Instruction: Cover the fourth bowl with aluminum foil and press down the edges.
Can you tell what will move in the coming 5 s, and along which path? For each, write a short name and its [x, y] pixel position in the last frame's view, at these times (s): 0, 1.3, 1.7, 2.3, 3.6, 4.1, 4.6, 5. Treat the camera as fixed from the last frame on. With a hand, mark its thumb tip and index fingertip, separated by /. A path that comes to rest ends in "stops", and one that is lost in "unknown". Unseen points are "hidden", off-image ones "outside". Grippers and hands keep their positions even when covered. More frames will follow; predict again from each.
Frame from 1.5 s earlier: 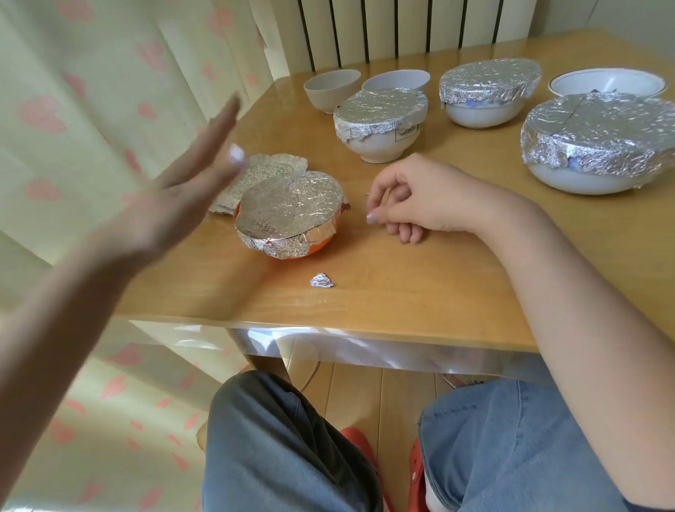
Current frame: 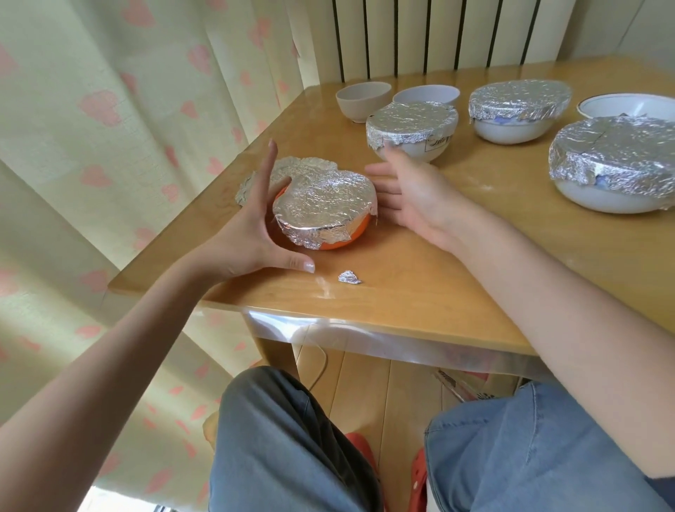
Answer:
orange bowl with foil cover: [325, 212] [326, 210] [324, 209] [321, 207] [324, 210] [327, 217] [323, 221] [340, 226]
right hand: [378, 147]/[359, 171] [358, 222]/[369, 205] [350, 213]/[358, 192] [349, 203]/[362, 196] [354, 203]/[362, 215] [363, 217]/[369, 198] [366, 223]/[359, 170] [364, 232]/[353, 198]

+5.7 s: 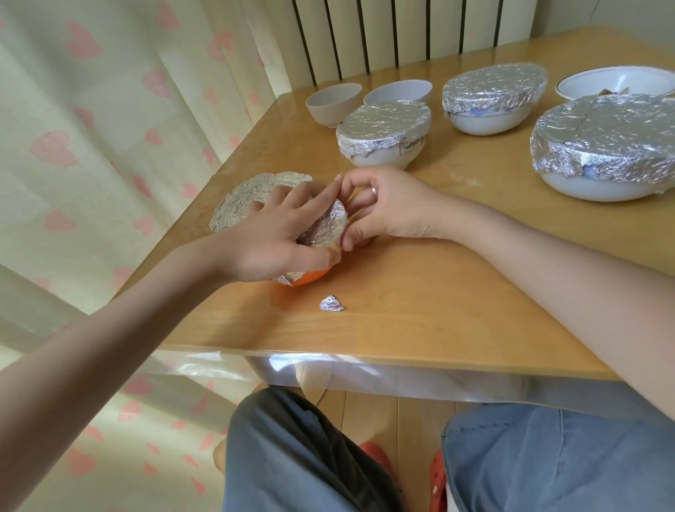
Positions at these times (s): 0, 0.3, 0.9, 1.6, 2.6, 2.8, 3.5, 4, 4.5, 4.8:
orange bowl with foil cover: [311, 245] [314, 241] [317, 242] [312, 243] [311, 251] [312, 253] [311, 251] [293, 248] [308, 245] [307, 248]
left hand: [336, 253]/[344, 176] [335, 257]/[347, 179] [334, 259]/[351, 177] [346, 283]/[357, 163] [288, 329]/[358, 187] [283, 324]/[354, 189] [281, 297]/[356, 191] [232, 318]/[327, 184] [332, 284]/[325, 177] [321, 289]/[327, 182]
right hand: [344, 251]/[340, 212] [341, 236]/[342, 211] [338, 220]/[333, 212] [367, 238]/[340, 224] [335, 277]/[331, 215] [329, 275]/[325, 228] [330, 265]/[344, 241] [345, 272]/[333, 231] [325, 188]/[326, 218] [339, 190]/[317, 208]

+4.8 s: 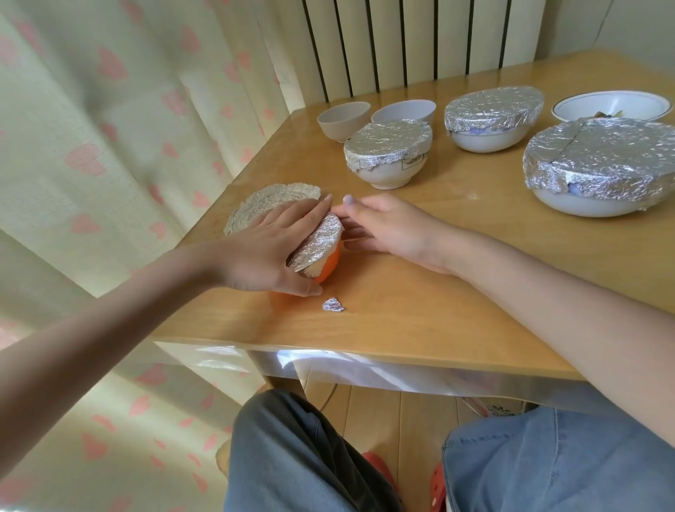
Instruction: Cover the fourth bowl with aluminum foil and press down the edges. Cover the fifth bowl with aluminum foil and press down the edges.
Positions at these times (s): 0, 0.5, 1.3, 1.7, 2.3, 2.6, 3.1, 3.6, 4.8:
orange bowl with foil cover: [311, 251] [293, 250] [290, 243] [282, 119] [287, 145] stops
pale lavender bowl of food: [404, 111] [404, 111] [404, 111] [404, 111] [404, 111] [404, 111] [404, 111] [406, 119] [376, 230]
left hand: [323, 290]/[333, 193] [221, 205]/[269, 204] [211, 239]/[280, 234] [207, 108]/[274, 128] [242, 134]/[282, 155] [234, 140]/[261, 161] [284, 170]/[288, 174] [265, 166]/[271, 172] [292, 206]/[293, 213]
right hand: [343, 201]/[323, 217] [344, 191]/[331, 219] [346, 196]/[324, 229] [324, 91]/[313, 120] [313, 131]/[309, 139] [319, 125]/[326, 131] [422, 91]/[402, 74] [367, 131]/[391, 108] [339, 252]/[344, 186]

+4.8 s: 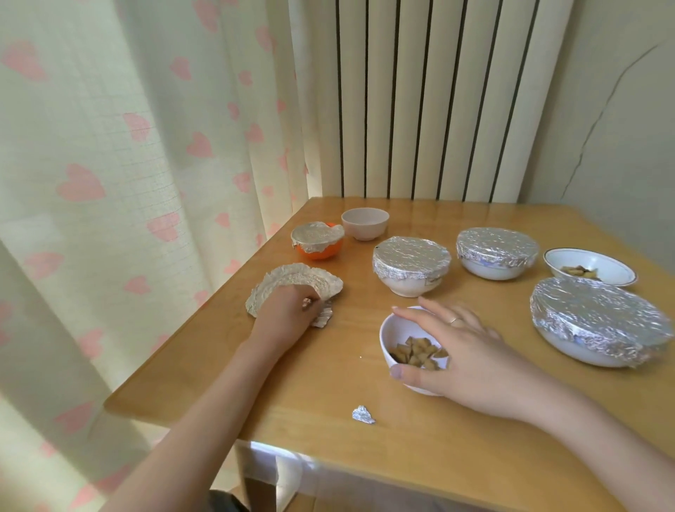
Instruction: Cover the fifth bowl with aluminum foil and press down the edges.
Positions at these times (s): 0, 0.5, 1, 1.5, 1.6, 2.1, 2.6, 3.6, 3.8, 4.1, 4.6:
pale lavender bowl of food: [420, 352] [438, 391] [438, 391] [438, 391] [438, 391] [438, 391] [438, 391] [438, 391] [438, 391] [440, 387] [446, 389]
round aluminum foil sheet: [290, 284] [298, 265] [390, 283] [428, 343] [430, 343] [430, 347] [431, 346] [434, 345] [433, 351] [429, 347] [434, 354]
left hand: [319, 298]/[317, 303] [257, 250]/[255, 255] [341, 269]/[327, 268] [395, 333]/[367, 311] [389, 323]/[361, 306] [473, 414]/[414, 291] [453, 404]/[407, 298] [452, 403]/[410, 296] [436, 344]/[390, 259] [411, 281]/[418, 289] [398, 297]/[423, 326]
right hand: [388, 369]/[387, 302] [422, 288]/[416, 266] [406, 245]/[416, 241] [450, 307]/[464, 294] [451, 303]/[461, 285] [411, 330]/[408, 287] [424, 313]/[419, 295] [450, 309]/[423, 309] [484, 295]/[460, 298] [467, 309]/[447, 305] [479, 295]/[427, 308]

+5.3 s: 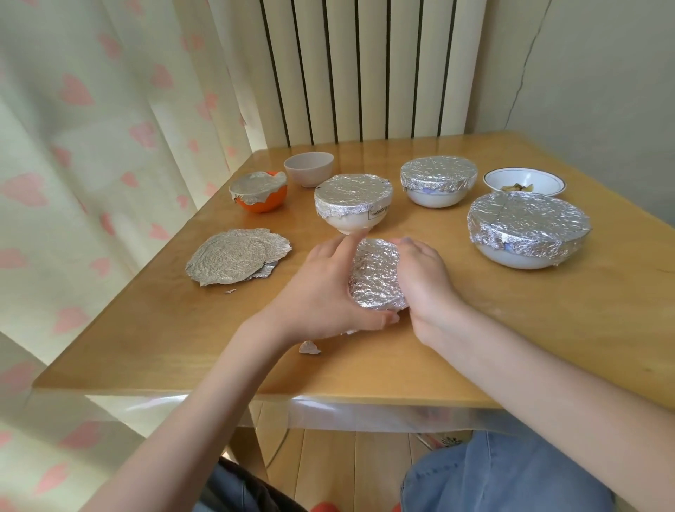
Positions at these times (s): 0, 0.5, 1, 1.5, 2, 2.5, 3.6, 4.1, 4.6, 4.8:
pale lavender bowl of food: [378, 299] [393, 303] [364, 300] [373, 302] [365, 300] [361, 303] [361, 303] [357, 292] [348, 291] [351, 290]
round aluminum foil sheet: [374, 273] [373, 278] [363, 275] [373, 277] [363, 277] [361, 278] [361, 278] [356, 263] stops
left hand: [394, 315]/[370, 219] [374, 251]/[322, 191] [343, 201]/[376, 233] [324, 211]/[340, 223] [340, 203]/[368, 231] [291, 195]/[315, 201] [288, 194]/[328, 209] [298, 208]/[342, 234] [309, 198]/[344, 219] [308, 205]/[349, 233]
right hand: [401, 238]/[383, 238] [405, 201]/[366, 237] [406, 218]/[382, 227] [394, 199]/[352, 234] [400, 220]/[371, 239] [440, 221]/[425, 219] [439, 254]/[420, 245] [405, 208]/[358, 233] [401, 213]/[377, 219] [391, 206]/[356, 222]

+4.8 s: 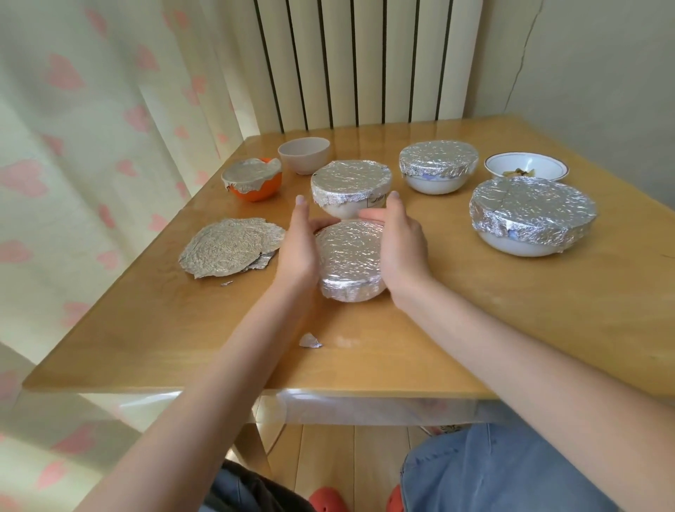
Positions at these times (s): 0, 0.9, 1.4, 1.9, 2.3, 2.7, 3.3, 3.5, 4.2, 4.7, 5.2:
left hand: [305, 193]/[347, 222] [289, 217]/[329, 224] [276, 204]/[312, 219] [291, 219]/[317, 230] [271, 198]/[316, 220] [297, 198]/[345, 231] [279, 191]/[334, 213] [295, 192]/[349, 221] [267, 199]/[310, 212] [288, 219]/[330, 220] [285, 187]/[343, 216]
right hand: [392, 193]/[355, 210] [402, 188]/[351, 213] [404, 195]/[362, 218] [380, 184]/[351, 220] [396, 181]/[351, 215] [386, 197]/[353, 224] [419, 209]/[386, 218] [403, 212]/[374, 222] [424, 206]/[387, 217] [382, 188]/[346, 223] [400, 217]/[376, 214]

